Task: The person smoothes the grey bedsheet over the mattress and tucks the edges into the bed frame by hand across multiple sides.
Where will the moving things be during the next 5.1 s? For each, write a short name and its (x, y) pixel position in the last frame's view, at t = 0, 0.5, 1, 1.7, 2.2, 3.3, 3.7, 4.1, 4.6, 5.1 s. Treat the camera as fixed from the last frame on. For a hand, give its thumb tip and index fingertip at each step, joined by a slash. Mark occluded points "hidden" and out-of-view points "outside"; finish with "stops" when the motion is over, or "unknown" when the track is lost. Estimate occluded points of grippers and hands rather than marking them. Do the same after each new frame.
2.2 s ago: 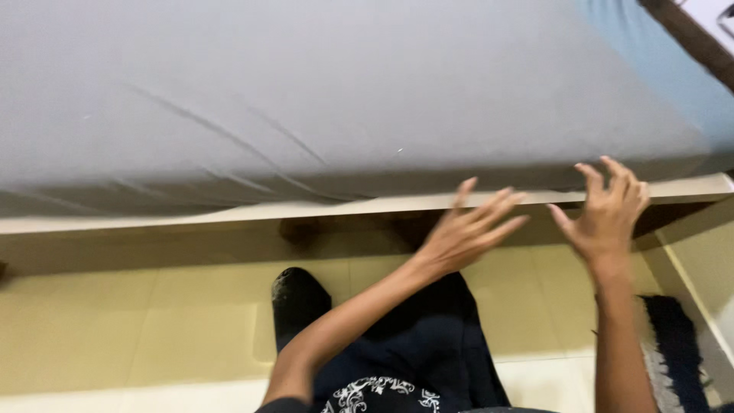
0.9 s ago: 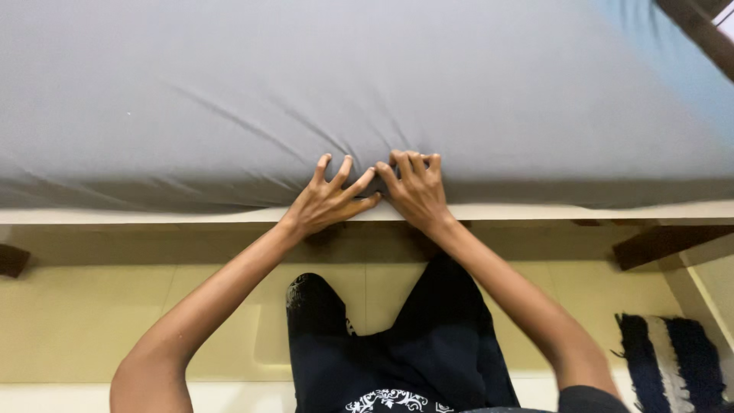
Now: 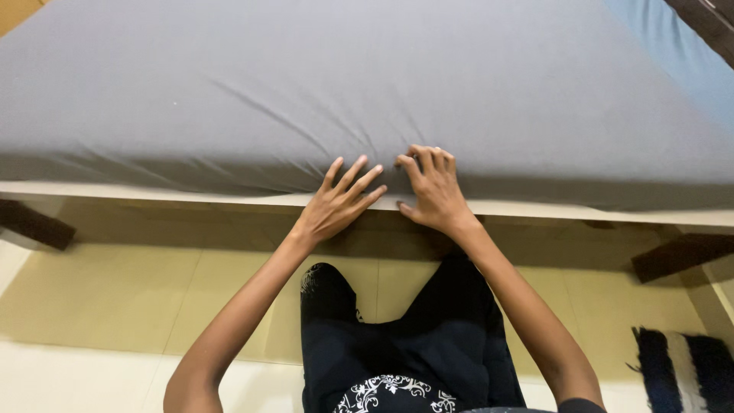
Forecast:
grey bedsheet: (361, 69) (353, 69) (343, 65) (317, 66) (317, 66) (298, 67) (270, 36) (284, 29) (239, 10) (252, 1)
left hand: (361, 202)/(382, 186) (268, 183)/(282, 172) (267, 200)/(266, 192) (258, 178)/(253, 179) (270, 163)/(275, 146) (249, 122)/(256, 129) (246, 140)/(265, 113) (225, 158)/(238, 145) (191, 123)/(217, 92) (207, 110)/(231, 92)
right hand: (403, 202)/(400, 161) (334, 191)/(337, 185) (333, 196)/(325, 190) (300, 175)/(294, 147) (305, 156)/(298, 149) (307, 132)/(306, 130) (289, 143)/(278, 112) (248, 150)/(253, 125) (241, 112)/(261, 76) (257, 119)/(269, 94)

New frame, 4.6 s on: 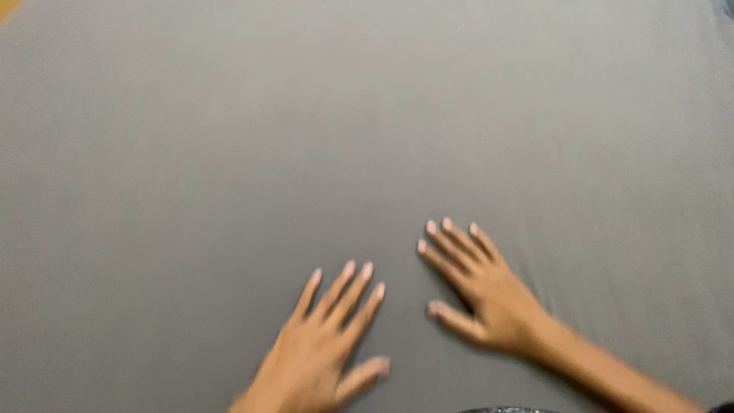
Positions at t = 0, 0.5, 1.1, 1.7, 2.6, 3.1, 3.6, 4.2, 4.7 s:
grey bedsheet: (378, 172) (463, 183) (492, 203) (477, 211) (475, 200) (461, 183) (477, 190) (463, 188) (473, 190)
left hand: (385, 365)/(372, 289) (408, 341)/(415, 293) (406, 381)/(418, 368) (411, 395)/(408, 379) (406, 384)/(398, 361) (395, 374)/(390, 364) (408, 369)/(391, 354) (412, 384)/(398, 370) (417, 384)/(404, 366)
right hand: (430, 309)/(423, 242) (466, 314)/(448, 265) (468, 368)/(483, 362) (484, 382)/(478, 376) (437, 391)/(460, 335) (446, 356)/(448, 332) (510, 383)/(520, 371) (518, 342)/(527, 311) (520, 353)/(529, 316)

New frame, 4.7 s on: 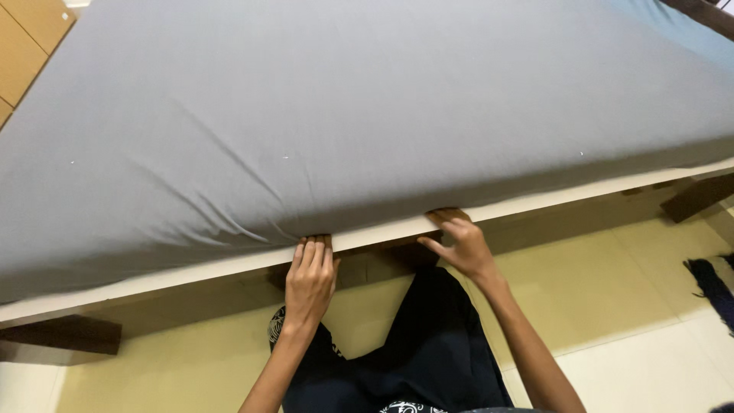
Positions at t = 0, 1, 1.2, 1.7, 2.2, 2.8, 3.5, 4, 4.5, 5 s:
grey bedsheet: (367, 98) (374, 98) (374, 100) (372, 91) (376, 90) (378, 89) (360, 68) (334, 36) (333, 47) (372, 99)
left hand: (335, 258)/(325, 241) (336, 257)/(332, 235) (323, 258)/(332, 232) (329, 258)/(331, 233) (327, 258)/(333, 230) (348, 249)/(332, 224) (276, 114)/(273, 90) (287, 157)/(286, 135) (278, 140)/(278, 120) (274, 139)/(278, 118)
right hand: (421, 242)/(430, 215) (426, 237)/(436, 221) (452, 235)/(483, 212) (452, 226)/(479, 196) (455, 235)/(480, 200) (460, 224)/(470, 226) (312, 126)/(306, 95) (318, 144)/(328, 117) (310, 142)/(317, 111) (281, 163)/(282, 132)

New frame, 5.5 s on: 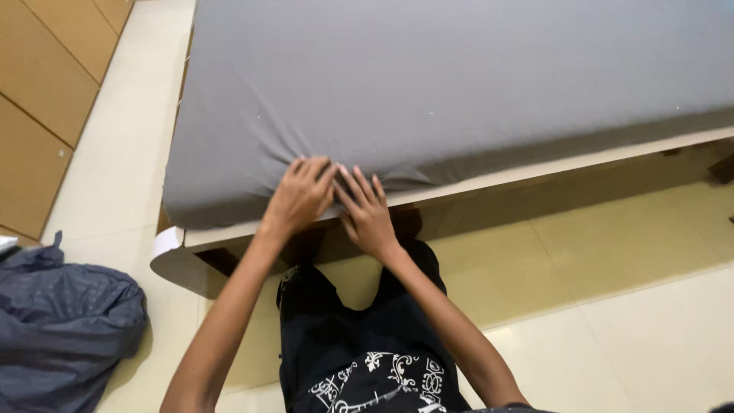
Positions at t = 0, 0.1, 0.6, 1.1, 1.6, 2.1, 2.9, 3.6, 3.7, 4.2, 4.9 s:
grey bedsheet: (459, 69) (457, 65) (456, 58) (451, 34) (448, 45) (449, 50) (457, 60) (458, 59) (455, 56) (441, 53) (440, 51)
left hand: (327, 187)/(329, 167) (335, 203)/(336, 182) (348, 197)/(351, 188) (355, 199)/(347, 194) (365, 205)/(348, 187) (347, 202)/(350, 187) (377, 209)/(346, 202) (357, 188)/(354, 192) (359, 184)/(359, 180) (371, 199)/(374, 179) (380, 189)/(378, 177)
right hand: (341, 211)/(337, 183) (351, 217)/(345, 199) (389, 192)/(395, 183) (397, 194)/(396, 185) (385, 182)/(393, 188) (385, 211)/(388, 174) (380, 207)/(386, 190) (390, 211)/(388, 198) (397, 208)/(400, 195) (404, 197)/(406, 169) (405, 193)/(407, 172)

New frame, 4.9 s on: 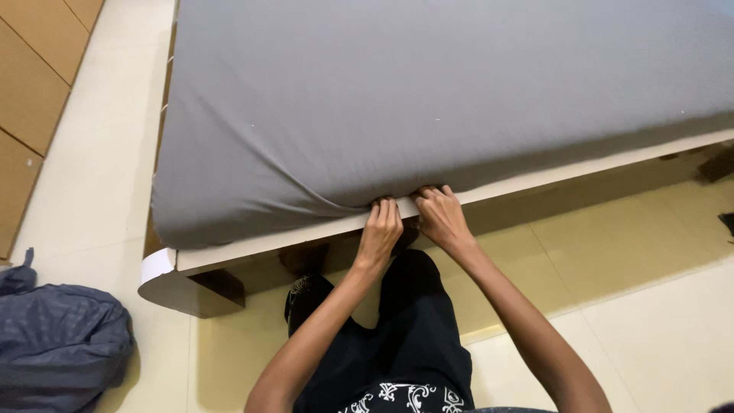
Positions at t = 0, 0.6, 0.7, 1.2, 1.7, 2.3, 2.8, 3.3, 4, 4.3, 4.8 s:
grey bedsheet: (442, 71) (453, 74) (452, 72) (458, 77) (459, 86) (444, 96) (427, 99) (426, 106) (431, 107) (423, 108) (420, 104)
left hand: (388, 218)/(385, 205) (386, 216)/(382, 210) (386, 217)/(382, 207) (386, 230)/(389, 211) (382, 254)/(386, 233) (299, 247)/(309, 233) (306, 256)/(296, 252) (299, 279)/(286, 252) (308, 270)/(317, 247) (312, 268)/(310, 249) (308, 265)/(307, 258)
right hand: (415, 220)/(415, 198) (421, 216)/(421, 196) (421, 219)/(417, 197) (426, 226)/(427, 215) (403, 247)/(399, 233) (335, 250)/(339, 238) (344, 259)/(334, 247) (350, 266)/(357, 246) (350, 275)/(347, 242) (356, 261)/(347, 239) (356, 258)/(348, 244)

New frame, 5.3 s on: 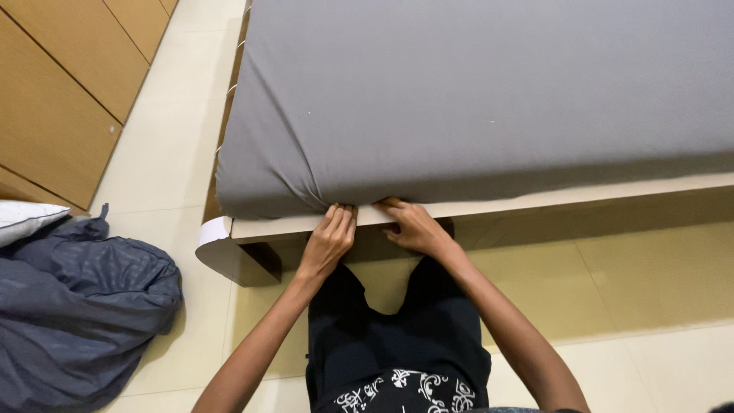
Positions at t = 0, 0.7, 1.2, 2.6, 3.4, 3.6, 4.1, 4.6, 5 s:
grey bedsheet: (493, 75) (502, 68) (497, 73) (522, 72) (439, 50) (421, 51) (390, 40) (426, 38) (426, 35)
left hand: (346, 228)/(348, 208) (345, 229)/(351, 208) (345, 229)/(352, 210) (347, 233)/(358, 209) (300, 129)/(310, 115) (300, 90)/(312, 80) (344, 91)/(345, 71) (361, 125)/(356, 100) (356, 113)/(351, 94)
right hand: (392, 232)/(379, 202) (407, 234)/(408, 215) (431, 220)/(421, 196) (430, 226)/(428, 210) (340, 102)/(336, 92) (334, 132)/(329, 124) (327, 169)/(331, 171) (391, 174)/(396, 163) (368, 153)/(374, 126)

